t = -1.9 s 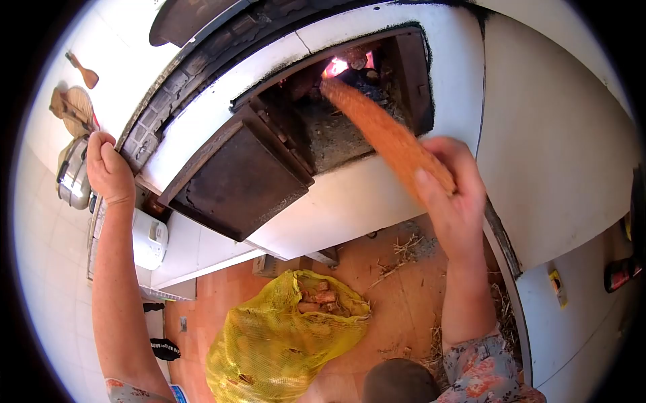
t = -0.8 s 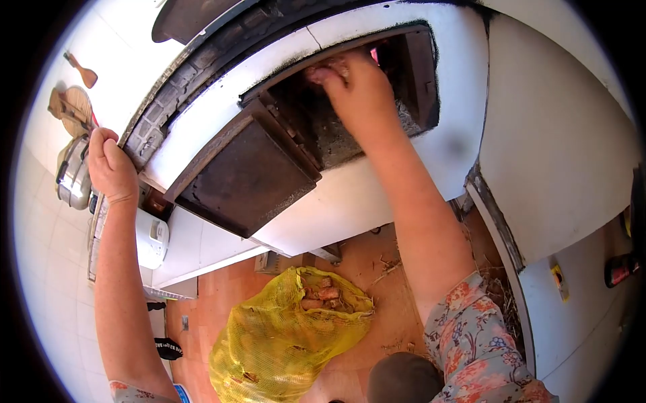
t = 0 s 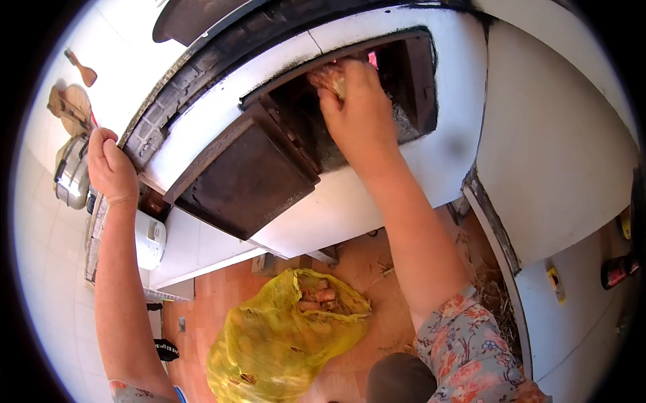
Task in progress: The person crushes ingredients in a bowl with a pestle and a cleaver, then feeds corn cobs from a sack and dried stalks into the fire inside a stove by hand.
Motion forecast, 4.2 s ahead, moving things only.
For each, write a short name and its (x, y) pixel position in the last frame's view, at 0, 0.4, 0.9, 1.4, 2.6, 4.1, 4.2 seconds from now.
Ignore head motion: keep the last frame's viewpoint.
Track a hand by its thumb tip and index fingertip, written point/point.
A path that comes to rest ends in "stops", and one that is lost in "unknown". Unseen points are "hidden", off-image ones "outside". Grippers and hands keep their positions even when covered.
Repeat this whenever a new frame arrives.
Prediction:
long reddish corn cob: (326, 78) (351, 81) (334, 82) (365, 107) (323, 94) (329, 75) (327, 75)
right hand: (330, 92)/(345, 70) (367, 101)/(380, 76) (348, 105)/(360, 86) (377, 138)/(397, 121) (332, 108)/(345, 83) (352, 88)/(345, 62) (348, 87)/(335, 65)

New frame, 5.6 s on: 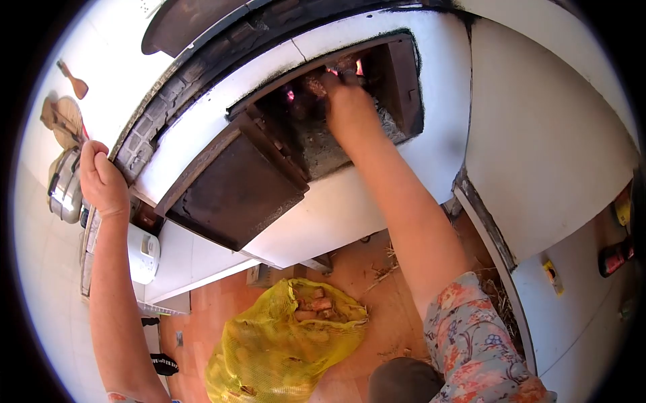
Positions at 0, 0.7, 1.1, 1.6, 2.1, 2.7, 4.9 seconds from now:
right hand: (334, 104)/(327, 82) (307, 116)/(301, 108) (298, 110)/(290, 99) (332, 102)/(330, 88) (328, 103)/(326, 93) (351, 133)/(348, 118) unknown

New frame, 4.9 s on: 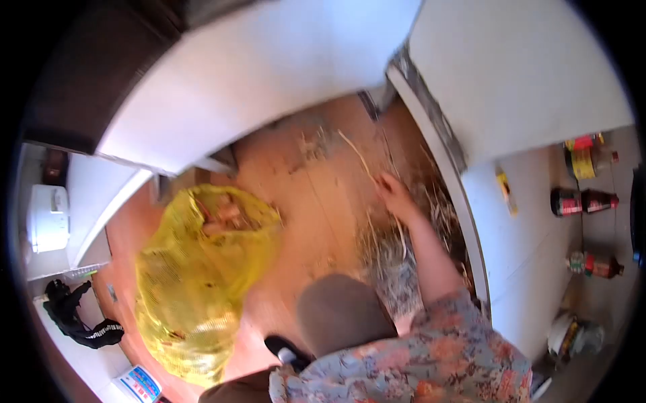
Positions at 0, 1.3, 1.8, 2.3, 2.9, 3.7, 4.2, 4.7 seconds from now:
dried plant stalk: hidden outside (227, 15) (281, 6) (240, 7) (269, 5) (278, 1) (289, 14)

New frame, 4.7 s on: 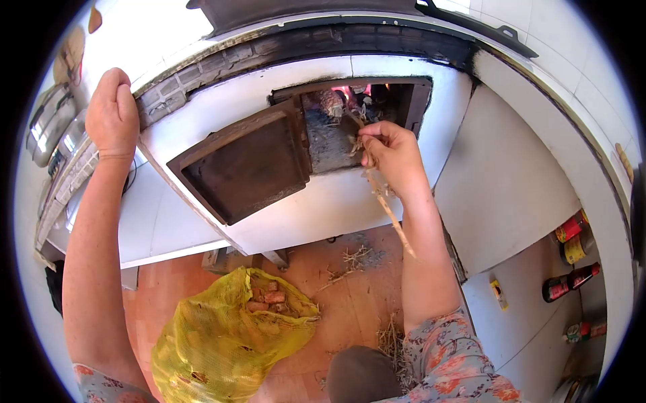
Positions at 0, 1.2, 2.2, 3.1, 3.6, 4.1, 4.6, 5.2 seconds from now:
dried plant stalk: (378, 189) (350, 163) (340, 160) (336, 128) (355, 91) (343, 101) (367, 93) (353, 103)
right hand: (366, 140)/(363, 137) (352, 125)/(357, 111) (352, 195)/(344, 182) (349, 149)/(342, 144) (352, 113)/(348, 103) (348, 119)/(344, 115) (365, 117)/(365, 108) (355, 124)/(352, 120)

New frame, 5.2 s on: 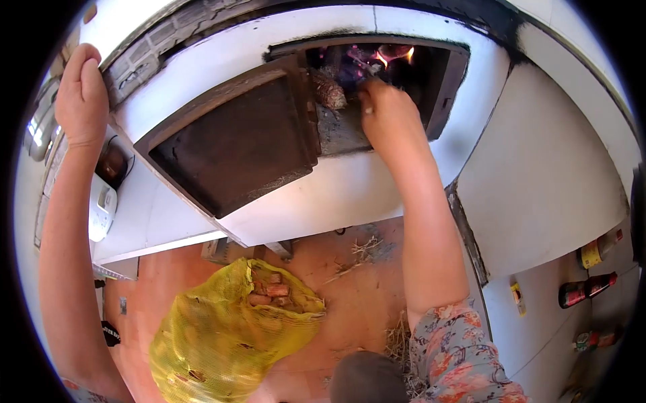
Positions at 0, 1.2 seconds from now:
dried plant stalk: (371, 73) (407, 103)
right hand: (374, 97)/(370, 92) (411, 139)/(409, 127)

